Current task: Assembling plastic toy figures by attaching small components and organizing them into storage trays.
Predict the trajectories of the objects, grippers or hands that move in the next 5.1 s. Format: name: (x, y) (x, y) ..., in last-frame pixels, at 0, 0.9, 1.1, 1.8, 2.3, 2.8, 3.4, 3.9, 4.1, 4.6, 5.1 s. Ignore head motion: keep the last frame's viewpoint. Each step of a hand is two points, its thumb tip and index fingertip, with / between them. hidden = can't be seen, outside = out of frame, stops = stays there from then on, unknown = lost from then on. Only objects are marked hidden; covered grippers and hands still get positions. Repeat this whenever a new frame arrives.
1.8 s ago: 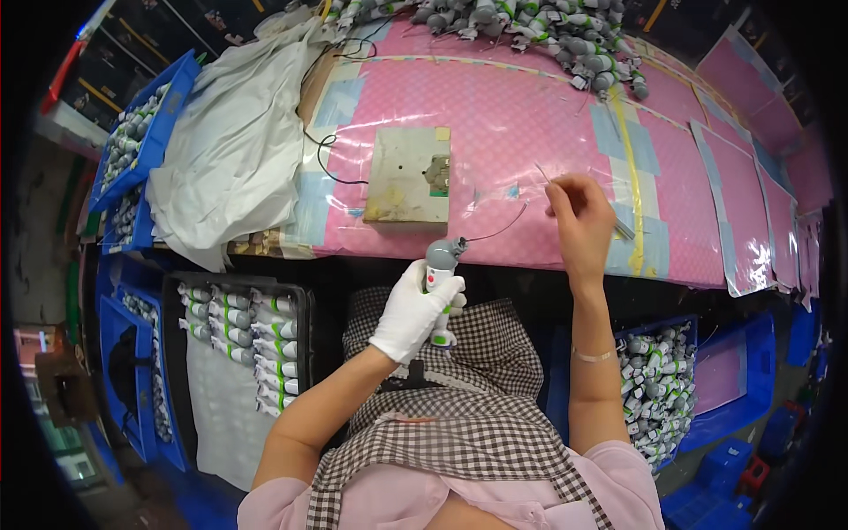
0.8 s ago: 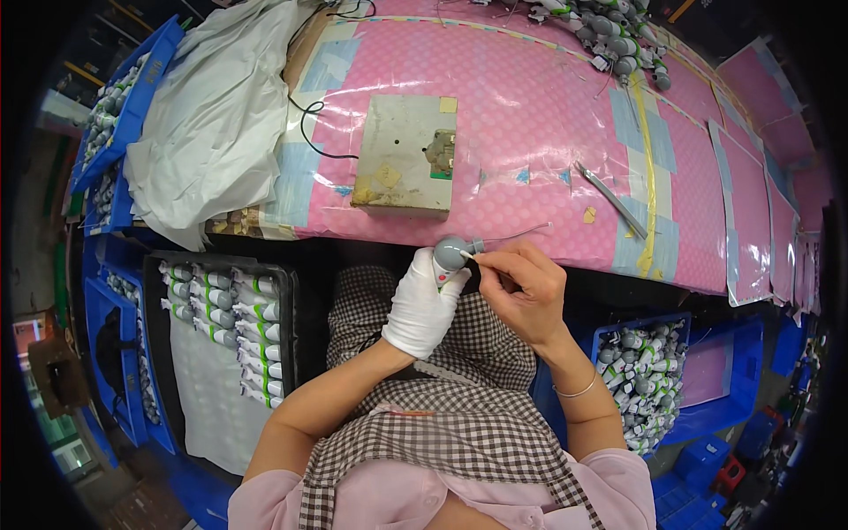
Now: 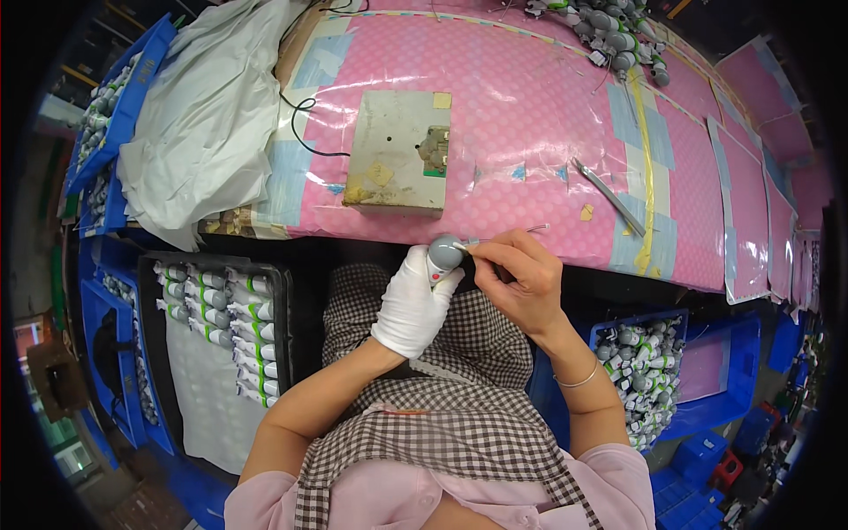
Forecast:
white, grey and green toy robot arm: (440, 269) (397, 233) (380, 209) (366, 193) (344, 222) (430, 235) (429, 237) (428, 236) (427, 237) (430, 239) (397, 279)
thin wooden swab stick: (470, 252) (539, 157) (534, 152) (542, 156) (542, 156) (472, 247) (466, 245) (463, 245) (463, 244) (479, 230) (488, 156)
left hand: (456, 273)/(435, 255) (357, 187)/(412, 168) (329, 164)/(380, 140) (308, 145)/(375, 124) (318, 187)/(342, 163) (437, 234)/(425, 228) (436, 237)/(418, 227) (442, 234)/(420, 229) (443, 233)/(422, 231) (446, 243)/(426, 231) (421, 282)/(424, 250)
right hand: (484, 259)/(479, 248) (550, 152)/(552, 142) (536, 152)/(537, 141) (413, 278)/(398, 257) (552, 150)/(556, 143) (476, 257)/(477, 236) (461, 259)/(460, 246) (466, 252)/(464, 243) (465, 252)/(465, 243) (489, 230)/(487, 221) (498, 166)/(486, 165)

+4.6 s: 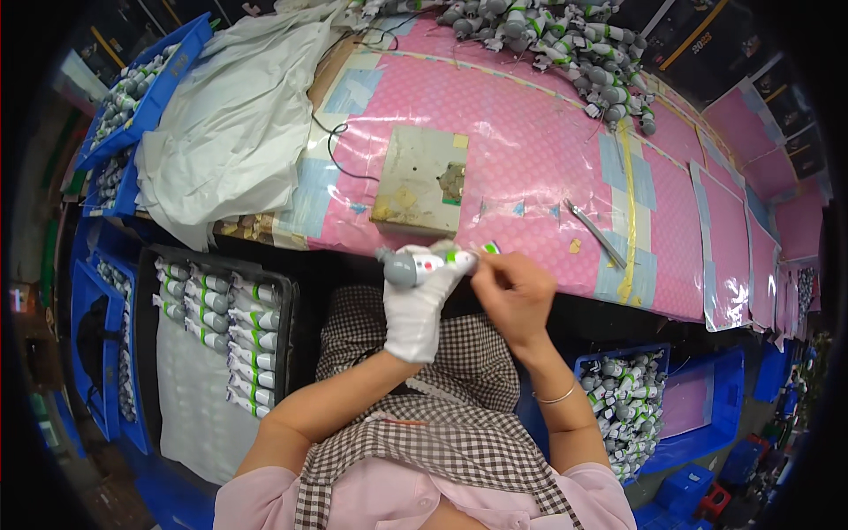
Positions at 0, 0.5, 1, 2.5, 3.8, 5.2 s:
white, grey and green toy robot arm: (440, 262) (413, 291) (432, 325) (234, 273) hidden hidden
white, grey and green toy robot arm: hidden hidden hidden hidden (605, 80) (405, 203)
thin wooden swab stick: (480, 261) (495, 195) (498, 193) hidden (508, 197) (508, 197)
left hand: (454, 267)/(437, 255) (435, 294)/(437, 269) (452, 304)/(465, 295) (241, 266)/(250, 264) (232, 361)/(235, 342) (362, 139)/(423, 138)
right hand: (491, 258)/(490, 250) (503, 202)/(491, 202) (503, 202)/(487, 198) (511, 172)/(503, 154) (577, 85)/(579, 76) (447, 259)/(442, 230)

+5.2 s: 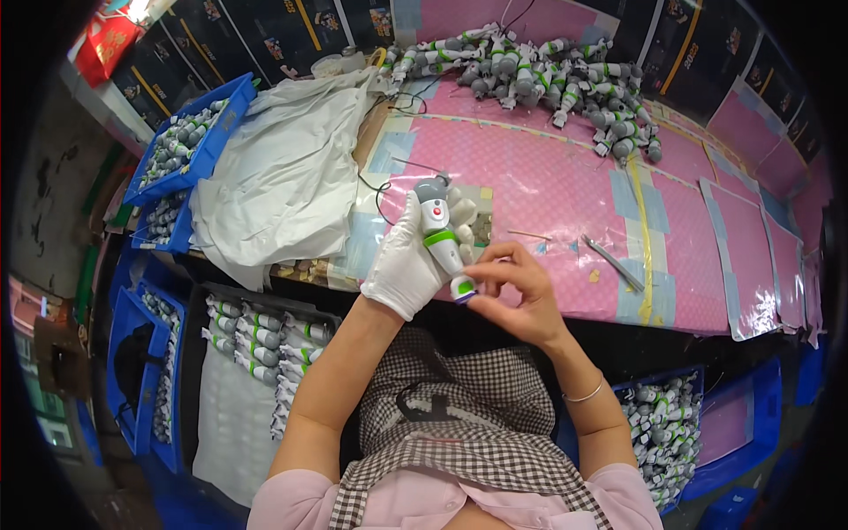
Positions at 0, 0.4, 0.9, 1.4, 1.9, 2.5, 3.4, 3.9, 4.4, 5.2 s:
white, grey and green toy robot arm: (441, 238) (458, 319) (464, 321) (467, 286) (447, 298) (243, 395) (250, 388) (255, 384) stops
white, grey and green toy robot arm: hidden hidden hidden hidden hidden hidden (615, 126) (507, 203) (444, 217) (448, 312)
left hand: (404, 195)/(453, 193) (438, 260)/(496, 286) (489, 312)/(486, 300) (468, 252)/(483, 260) (439, 266)/(455, 275) (244, 401)/(250, 392) (239, 331)/(238, 316) (497, 157)/(519, 162) (404, 194)/(431, 178) (430, 267)/(473, 280)
right hand: (479, 293)/(473, 267) (518, 213)/(500, 208) (509, 231)/(501, 237) (496, 233)/(493, 249) (501, 226)/(499, 235) (545, 201)/(539, 181) (602, 127)/(598, 111) (543, 149)/(507, 137) (498, 285)/(482, 230) (531, 212)/(513, 205)

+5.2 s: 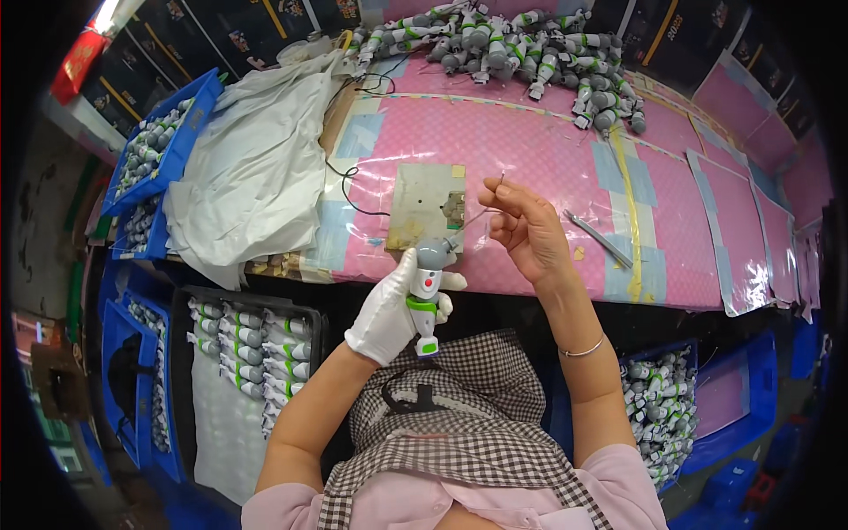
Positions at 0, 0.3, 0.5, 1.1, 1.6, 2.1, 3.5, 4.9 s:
white, grey and green toy robot arm: (424, 297) (434, 305) (432, 300) (426, 272) (429, 267) (426, 262) (425, 264) (408, 276)
left hand: (402, 249)/(449, 260) (412, 251)/(467, 278) (419, 255)/(460, 272) (438, 252)/(446, 247) (436, 240)/(451, 242) (434, 235)/(451, 236) (429, 233)/(448, 238) (389, 240)/(417, 244)
right hand: (507, 185)/(489, 179) (482, 209)/(476, 214) (477, 217)/(475, 230) (485, 198)/(477, 215) (479, 217)/(480, 215) (477, 213)/(481, 223) (473, 210)/(483, 221) (550, 139)/(542, 146)

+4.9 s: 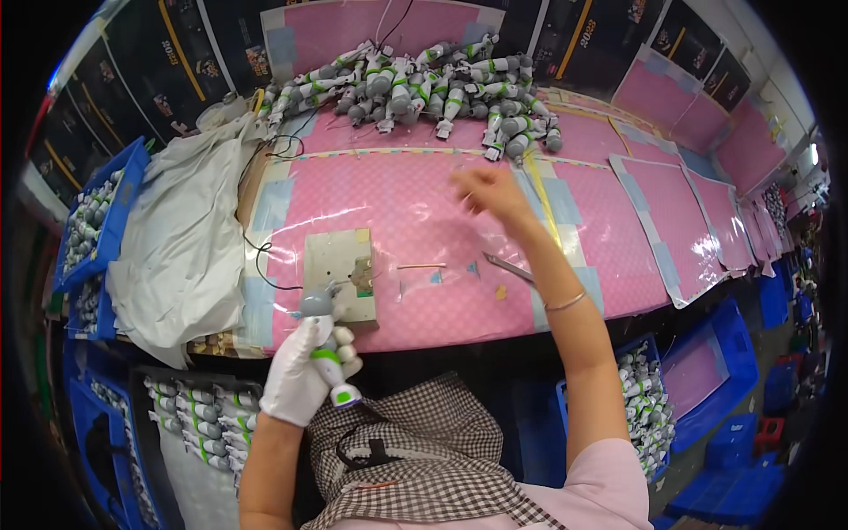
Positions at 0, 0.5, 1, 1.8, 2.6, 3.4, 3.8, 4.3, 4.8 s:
white, grey and green toy robot arm: (326, 350) (185, 490) (165, 445) (148, 440) (164, 431) stops
white, grey and green toy robot arm: hidden hidden (557, 74) (392, 232) (289, 302) (354, 341) (344, 345) (336, 350) (320, 329)
thin wooden swab stick: (421, 266) (421, 266) (421, 266) (421, 266) (421, 266) (410, 264) (418, 261) (430, 255) (442, 249)
left hand: (304, 316)/(335, 314) (203, 485)/(187, 470) (179, 441)/(182, 438) (153, 422)/(148, 414) (235, 284)/(269, 259) (375, 365)/(354, 308) (345, 334)/(359, 312) (309, 319)/(355, 316) (286, 309)/(331, 292)
right hand: (459, 181)/(453, 188) (534, 112)/(521, 95) (550, 88)/(566, 71) (386, 262)/(384, 201) (341, 368)/(321, 331) (415, 238)/(400, 229) (431, 256)/(416, 256) (427, 252)/(414, 236) (430, 254)/(433, 245)

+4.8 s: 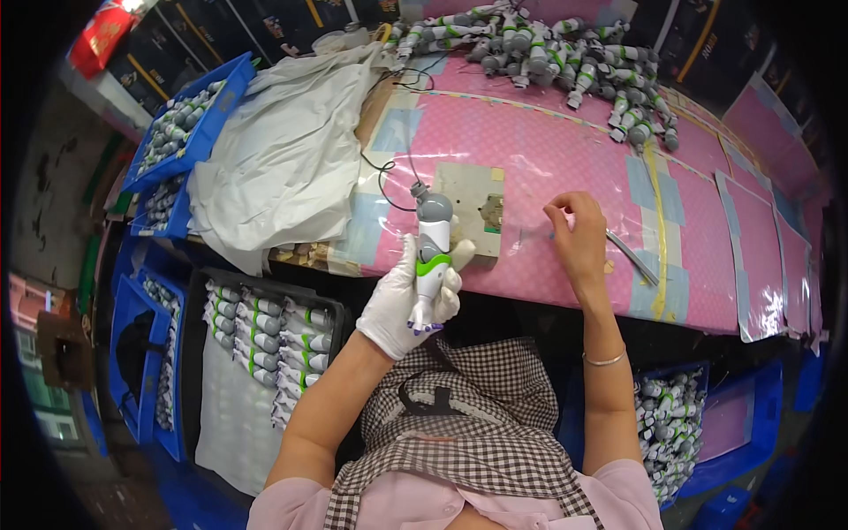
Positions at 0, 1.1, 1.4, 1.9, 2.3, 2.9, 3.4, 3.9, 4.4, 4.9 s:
white, grey and green toy robot arm: (429, 260) (431, 274) (434, 265) (449, 301) (462, 306) (457, 277) (456, 275) (460, 273) (254, 306) (211, 355)
thin wooden swab stick: (556, 212) (473, 252) (549, 213) hidden hidden hidden hidden hidden hidden hidden
left hand: (398, 233)/(449, 225) (419, 248)/(462, 240) (405, 230)/(452, 223) (462, 283)/(460, 273) (480, 285)/(484, 304) (466, 246)/(476, 256) (464, 247)/(476, 257) (462, 238)/(475, 249) (267, 308)/(258, 293) (217, 364)/(219, 356)
right hand: (548, 213)/(553, 205) (490, 247)/(483, 237) (555, 210)/(558, 202) (544, 203)/(523, 189) (520, 219)/(515, 219) (511, 221)/(514, 225) (509, 222)/(518, 228) (518, 210)/(527, 217) (529, 78)/(527, 55) (649, 76)/(631, 69)

